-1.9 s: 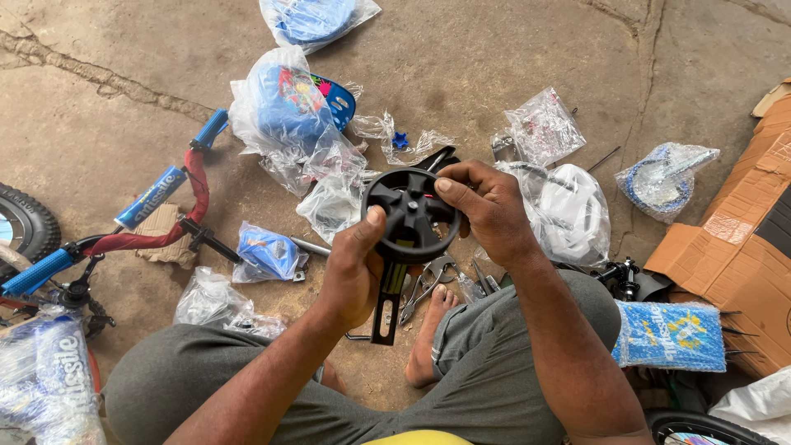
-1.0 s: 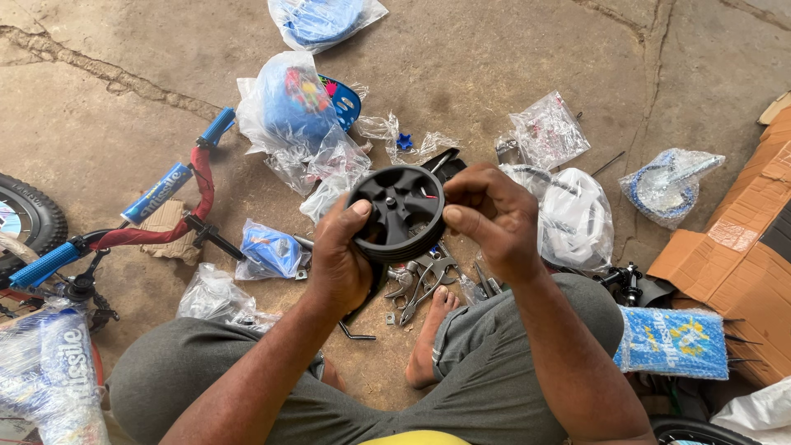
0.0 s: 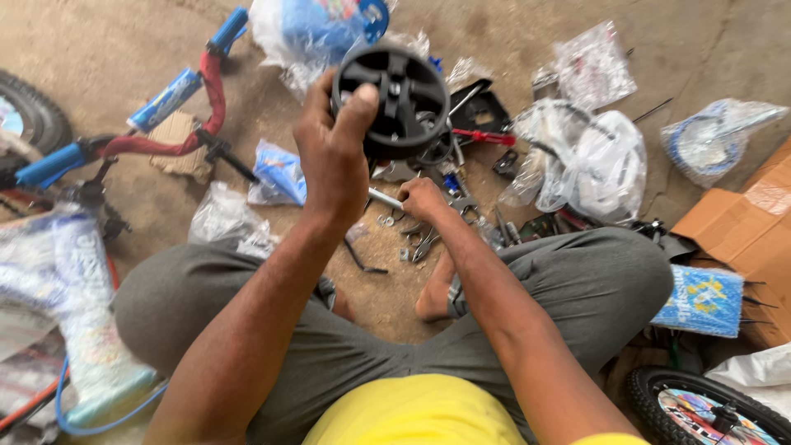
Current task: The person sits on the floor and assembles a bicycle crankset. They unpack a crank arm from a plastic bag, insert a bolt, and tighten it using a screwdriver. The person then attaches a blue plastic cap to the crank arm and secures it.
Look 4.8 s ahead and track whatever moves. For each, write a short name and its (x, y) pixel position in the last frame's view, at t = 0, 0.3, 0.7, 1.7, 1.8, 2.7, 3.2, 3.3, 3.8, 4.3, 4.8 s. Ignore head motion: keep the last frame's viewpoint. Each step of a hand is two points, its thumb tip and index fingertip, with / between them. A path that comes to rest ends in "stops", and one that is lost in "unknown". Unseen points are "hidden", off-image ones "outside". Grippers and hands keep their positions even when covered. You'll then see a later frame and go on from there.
black plastic spoked wheel with metal bracket: (392, 101) (379, 81) (389, 95) (449, 146) (446, 144) (424, 133) (410, 109) (405, 106) (409, 110) (419, 129) (433, 153)
small metal washer: (387, 221) (387, 221) (398, 208) (461, 135) (458, 138) (433, 120) (417, 109) (409, 104) (405, 103) (419, 124) (439, 147)
left hand: (367, 98)/(361, 71) (346, 74)/(340, 48) (369, 90)/(348, 57) (442, 143)/(425, 92) (440, 142)/(422, 94) (416, 127)/(396, 86) (403, 92)/(382, 60) (381, 83)/(383, 65) (338, 69)/(385, 93) (357, 69)/(398, 104) (417, 93)/(419, 117)
right hand: (396, 204)/(391, 197) (393, 213)/(391, 216) (384, 213)/(381, 211) (468, 137)/(473, 128) (463, 141)/(468, 133) (473, 107)/(471, 105) (380, 212)/(373, 209) (378, 221)/(380, 221) (355, 215)/(357, 198) (438, 138)/(429, 126) (483, 138)/(483, 126)

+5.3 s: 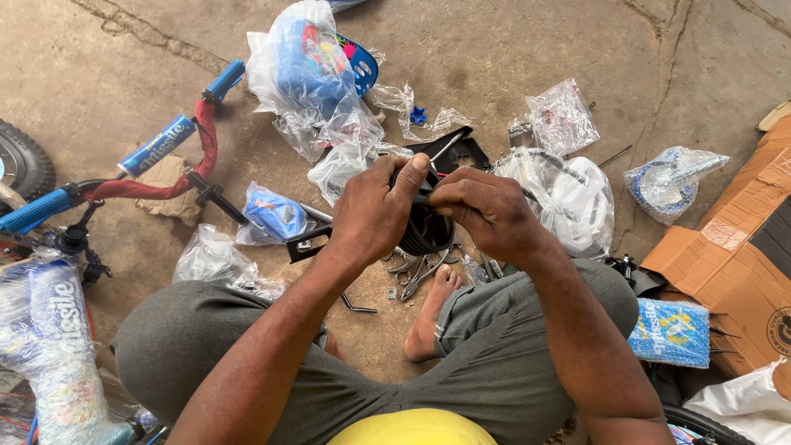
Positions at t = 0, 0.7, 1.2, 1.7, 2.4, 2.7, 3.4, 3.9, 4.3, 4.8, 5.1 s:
black plastic spoked wheel with metal bracket: (421, 210) (419, 205) (422, 211) (428, 198) (445, 185) (435, 171) (417, 168) (421, 171) (414, 174) (408, 168) (401, 167)
small metal washer: hidden hidden hidden hidden (447, 184) (438, 170) (418, 167) (422, 169) (414, 174) (409, 166) (400, 164)
left hand: (421, 158)/(409, 175) (412, 150)/(408, 185) (411, 153)/(414, 189) (423, 170)/(408, 162) (437, 204)/(425, 141) (436, 201)/(405, 143) (404, 189)/(387, 123) (412, 170)/(382, 118) (412, 195)/(390, 111) (399, 189)/(378, 121) (390, 182)/(370, 121)
right hand: (439, 209)/(435, 200) (436, 201)/(431, 195) (433, 217)/(424, 207) (436, 202)/(442, 188) (479, 147)/(462, 146) (476, 145)/(467, 143) (456, 165)/(453, 148) (442, 200)/(453, 142) (429, 204)/(450, 146) (426, 198)/(445, 148) (439, 205)/(450, 157)

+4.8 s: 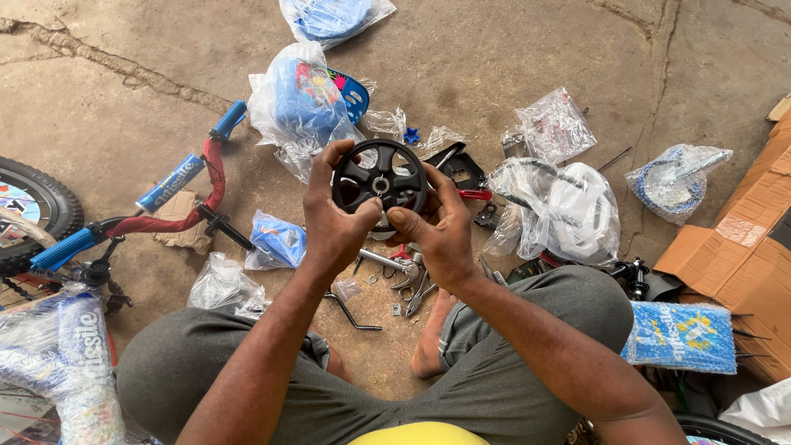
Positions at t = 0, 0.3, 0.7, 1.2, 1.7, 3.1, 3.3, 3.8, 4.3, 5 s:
black plastic spoked wheel with metal bracket: (379, 185) (373, 185) (374, 185) (355, 167) (358, 147) (472, 260) (483, 265) (472, 258) (479, 249) (481, 257)
red-handled screwdriver: (475, 194) (475, 194) (475, 194) (475, 194) (436, 180) (613, 149) (706, 303) (625, 250) (640, 250) (629, 313)
small metal washer: (381, 184) (371, 183) (374, 183) (350, 164) (357, 145) (473, 260) (485, 265) (473, 258) (480, 249) (485, 256)
left hand: (373, 206)/(349, 146) (363, 200)/(343, 146) (362, 200)/(344, 142) (337, 177)/(324, 126) (344, 162)/(327, 111) (454, 272)/(460, 202) (470, 274)/(475, 209) (464, 269)/(466, 213) (469, 262)/(473, 204) (477, 274)/(471, 212)
right hand: (395, 212)/(416, 165) (407, 218)/(420, 173) (425, 219)/(424, 178) (452, 115)/(449, 123) (452, 192)/(450, 174) (546, 119)/(535, 97) (553, 282)/(534, 242) (521, 267)/(500, 237) (547, 273)/(526, 243) (536, 293)/(524, 250)

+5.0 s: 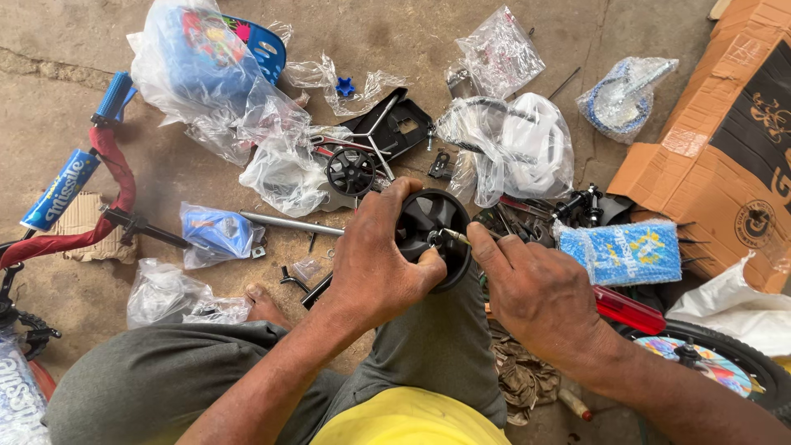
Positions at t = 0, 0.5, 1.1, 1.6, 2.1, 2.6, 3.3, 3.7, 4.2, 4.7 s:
black plastic spoked wheel with metal bracket: (431, 239) (421, 241) (434, 251) (436, 247) (435, 249) (438, 253) (431, 252) (443, 251) (447, 255) (449, 265)
red-handled screwdriver: (593, 297) (595, 307) (643, 250) (626, 294) (626, 303) (615, 323) (631, 296) (612, 272) (641, 277) (644, 280)
small metal washer: (435, 237) hidden hidden hidden hidden hidden (433, 253) (444, 253) (450, 256) hidden
left hand: (429, 258)/(414, 188) (425, 259)/(406, 189) (435, 268)/(423, 198) (435, 270)/(416, 195) (435, 272)/(416, 199) (438, 272)/(421, 201) (423, 267)/(414, 195) (433, 268)/(425, 197) (441, 273)/(431, 203) (447, 279)/(438, 212)
right hand: (495, 265)/(477, 222) (492, 283)/(472, 226) (505, 269)/(494, 252) (499, 270)/(482, 226) (504, 283)/(482, 232) (493, 281)/(495, 252) (499, 276)/(488, 252) (493, 270)/(481, 243) (508, 279)/(504, 261) (502, 287)/(507, 268)

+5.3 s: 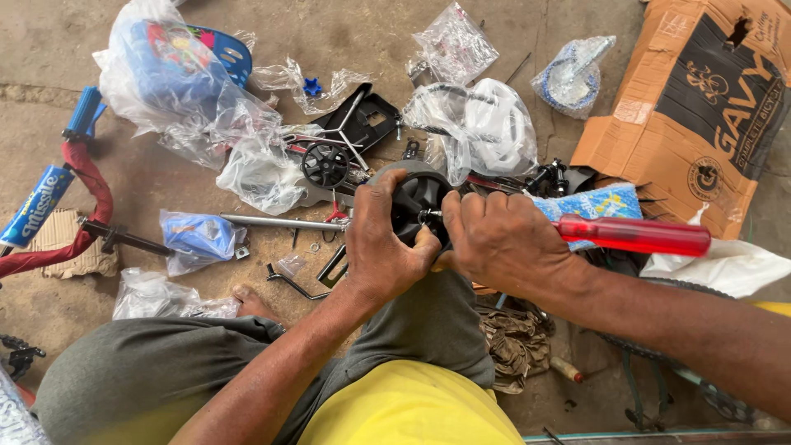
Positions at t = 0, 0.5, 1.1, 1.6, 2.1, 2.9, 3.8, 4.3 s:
black plastic spoked wheel with metal bracket: (419, 213) (424, 219) (441, 215) (435, 214) (428, 215) stops
red-handled screwdriver: (581, 230) (572, 256) (605, 259) (593, 270) (576, 224) (560, 263) (557, 256) (559, 255)
left hand: (421, 232)/(398, 169) (426, 237)/(404, 179) (444, 236)/(426, 173) (438, 233)/(419, 172) (429, 231)/(411, 169) stops
right hand: (446, 259)/(472, 206) (438, 267)/(475, 249) (471, 230)/(487, 233) (472, 235)/(469, 225) (470, 226)/(460, 200) (464, 233)/(456, 210) (463, 228)/(454, 207) (456, 223)/(452, 208)

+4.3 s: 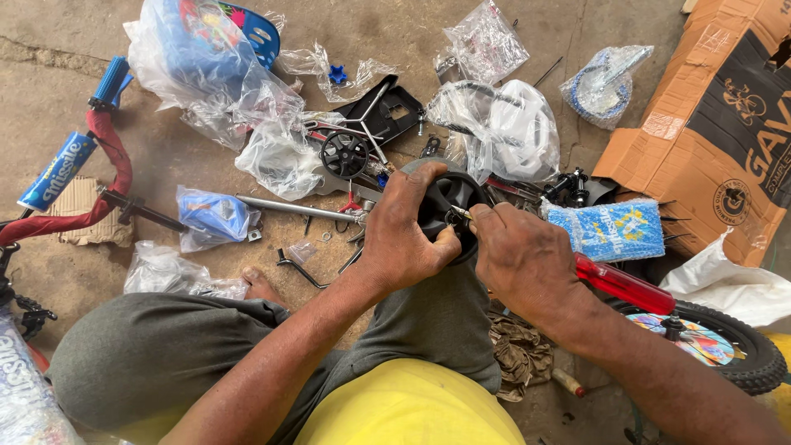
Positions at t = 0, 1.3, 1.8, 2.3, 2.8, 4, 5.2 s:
black plastic spoked wheel with metal bracket: (450, 215) (434, 220) (265, 86) (287, 106) (325, 119) (134, 96) (259, 112)
red-handled screwdriver: (583, 269) (569, 171) (517, 102) (406, 177) hidden (383, 198) (383, 198)
blue star-shaped plastic cap: (337, 74) (337, 74) (337, 74) (337, 74) (337, 74) (337, 74) (319, 115)
small metal washer: hidden (435, 220) (359, 162) (282, 102) (324, 120) (135, 98) hidden
left hand: (443, 234)/(439, 167) (425, 233)/(425, 167) (250, 125)/(234, 35) (244, 84)/(245, 67) (264, 92)/(292, 73) (21, 88)/(63, 63) (203, 117)/(213, 61)
right hand: (479, 228)/(475, 212) (469, 202)/(458, 193) (480, 99)/(481, 84) (361, 167)/(369, 160) (348, 163)/(338, 138) (245, 179)/(242, 156) (287, 144)/(283, 83)

